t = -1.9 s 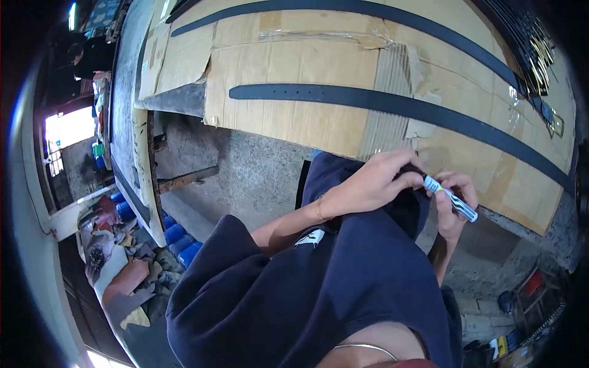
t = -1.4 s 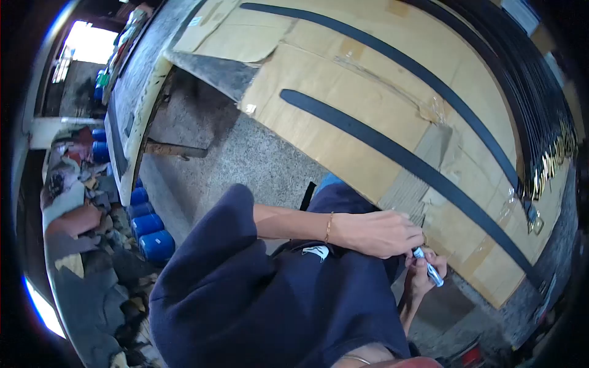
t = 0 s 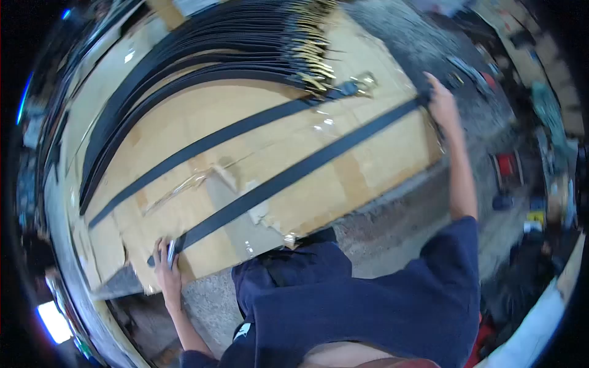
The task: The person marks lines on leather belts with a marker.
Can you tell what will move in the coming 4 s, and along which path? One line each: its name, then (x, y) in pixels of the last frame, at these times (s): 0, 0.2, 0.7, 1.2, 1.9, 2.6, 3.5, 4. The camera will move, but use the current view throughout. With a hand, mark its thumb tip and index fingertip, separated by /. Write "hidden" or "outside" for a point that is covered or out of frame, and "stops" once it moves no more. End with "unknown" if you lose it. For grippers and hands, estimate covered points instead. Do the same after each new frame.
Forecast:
blue and white marker: (171, 252) (165, 248) (82, 212) (88, 194) (147, 139) (253, 136) (253, 164) (332, 223)
black leather belt with dark buckle: (296, 172) (276, 186) (175, 151) (171, 125) (166, 108) (175, 88) (198, 83) hidden
black leather belt with gold buckle: (221, 136) (221, 136) (221, 136) (221, 136) (221, 136) (212, 154) (255, 173) (250, 169)
left hand: (176, 254)/(166, 240) (165, 254)/(157, 247) (86, 219)/(84, 222) (92, 196)/(89, 197) (141, 148)/(139, 136) (241, 143)/(244, 130) (254, 185)/(248, 165) (318, 235)/(323, 220)
right hand: (436, 97)/(428, 74) (445, 92)/(437, 81) (365, 63)/(367, 59) (285, 85)/(289, 81) (281, 96)/(281, 84) (313, 81)/(314, 69) (395, 135)/(399, 126) (338, 216)/(316, 214)

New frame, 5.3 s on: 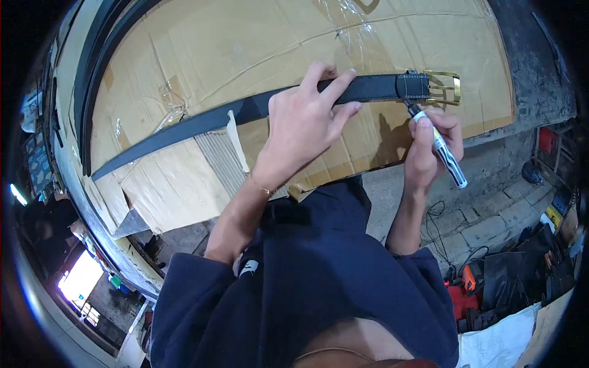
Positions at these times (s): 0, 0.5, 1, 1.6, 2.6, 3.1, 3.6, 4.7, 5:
blue and white marker: (437, 144) (423, 141) (423, 144) (437, 135) (412, 140) (413, 140) (403, 139) stops
right hand: (419, 118)/(427, 116) (407, 113)/(415, 120) (408, 114)/(417, 124) (432, 120)/(437, 116) (388, 111)/(400, 114) (388, 111)/(400, 115) (379, 111)/(395, 115) stops

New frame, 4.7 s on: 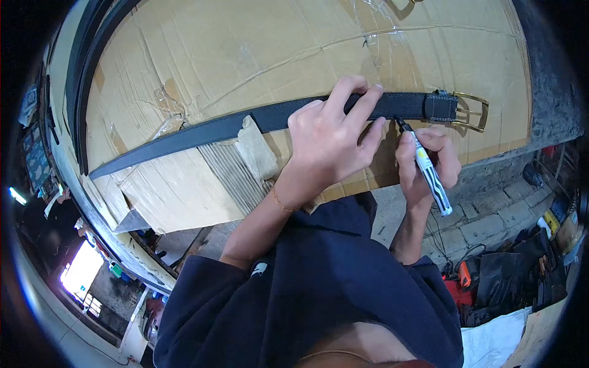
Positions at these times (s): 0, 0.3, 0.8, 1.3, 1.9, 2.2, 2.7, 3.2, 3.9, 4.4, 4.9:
blue and white marker: (426, 167) (424, 167) (429, 166) (442, 155) (437, 152) (445, 156) (422, 168) (400, 167) (403, 165) (386, 168) (381, 168)
black leather belt with gold buckle: hidden hidden (273, 118) (275, 117) (275, 116) (274, 116) (267, 116) (262, 116) (257, 118) (255, 118) (253, 119)
right hand: (403, 134)/(418, 139) (399, 135)/(416, 142) (398, 135)/(414, 140) (416, 119)/(431, 124) (412, 116)/(426, 124) (424, 119)/(437, 122) (390, 145)/(407, 140) (372, 135)/(385, 140) (380, 133)/(391, 140) (359, 136)/(375, 140) (356, 135)/(371, 142)

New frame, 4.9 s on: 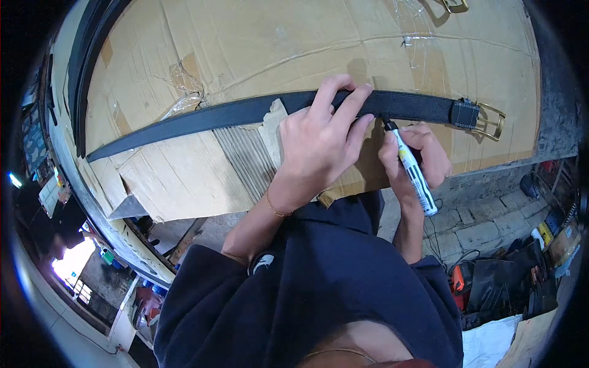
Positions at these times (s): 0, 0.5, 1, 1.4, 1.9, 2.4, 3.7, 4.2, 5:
blue and white marker: (410, 166) (408, 165) (414, 165) (413, 163) (432, 165) (476, 133) (417, 136) (418, 135) (407, 133)
black leather belt with gold buckle: (282, 104) (276, 105) (273, 106) (270, 107) (268, 108) (252, 109) stops
left hand: (363, 122)/(367, 91) (361, 120)/(363, 92) (359, 122)/(364, 90) (359, 122)/(362, 89) (341, 125)/(330, 85) (312, 119)/(306, 94) (320, 119)/(313, 92) stops
right hand: (388, 132)/(402, 139) (383, 134)/(397, 138) (386, 133)/(401, 137) (385, 132)/(399, 137) (406, 135)/(422, 123) (459, 102)/(459, 101) (383, 101)/(395, 108) (380, 100)/(394, 108) (372, 103)/(386, 107)

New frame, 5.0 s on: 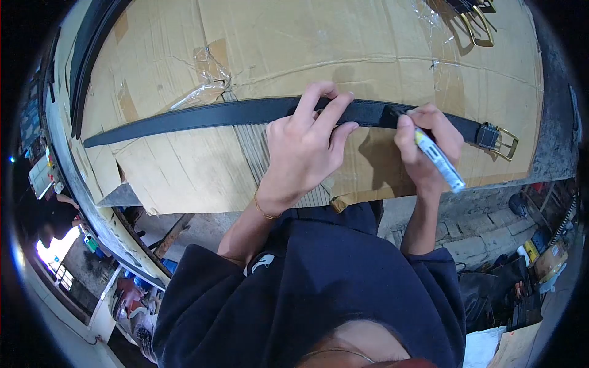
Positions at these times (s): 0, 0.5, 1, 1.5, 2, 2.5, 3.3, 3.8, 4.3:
blue and white marker: (429, 150) (428, 150) (428, 149) (420, 154) (428, 152) (424, 150) (418, 147) (479, 164) (461, 166)
black leather belt with gold buckle: (285, 109) (285, 108) (285, 108) (285, 108) (284, 108) (283, 108) (285, 108) (299, 108) (306, 108)
right hand: (401, 118)/(413, 124) (397, 119)/(410, 123) (397, 118)/(409, 120) (389, 124)/(403, 123) (394, 121)/(409, 122) (394, 119)/(409, 120) (385, 119)/(400, 119) (466, 138)/(478, 132) (444, 134)/(452, 143)

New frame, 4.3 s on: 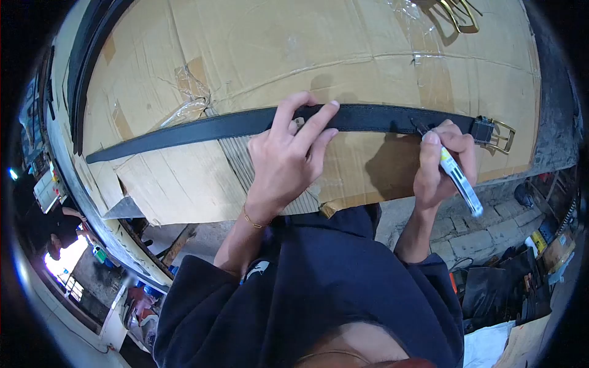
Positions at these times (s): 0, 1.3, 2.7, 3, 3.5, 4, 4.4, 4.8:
blue and white marker: (449, 166) (381, 174) (419, 180) (407, 176) (417, 177) (428, 179) (446, 157) (435, 169)
black leather belt with gold buckle: (283, 118) hidden (268, 119) (269, 119) (268, 119) (256, 123) (237, 107) (267, 131)
right hand: (429, 133)/(438, 142) (355, 137)/(368, 151) (401, 148)/(412, 161) (388, 142)/(399, 159) (403, 144)/(410, 162) (423, 148)/(424, 155) (440, 122)/(438, 128) (413, 143)/(432, 136)

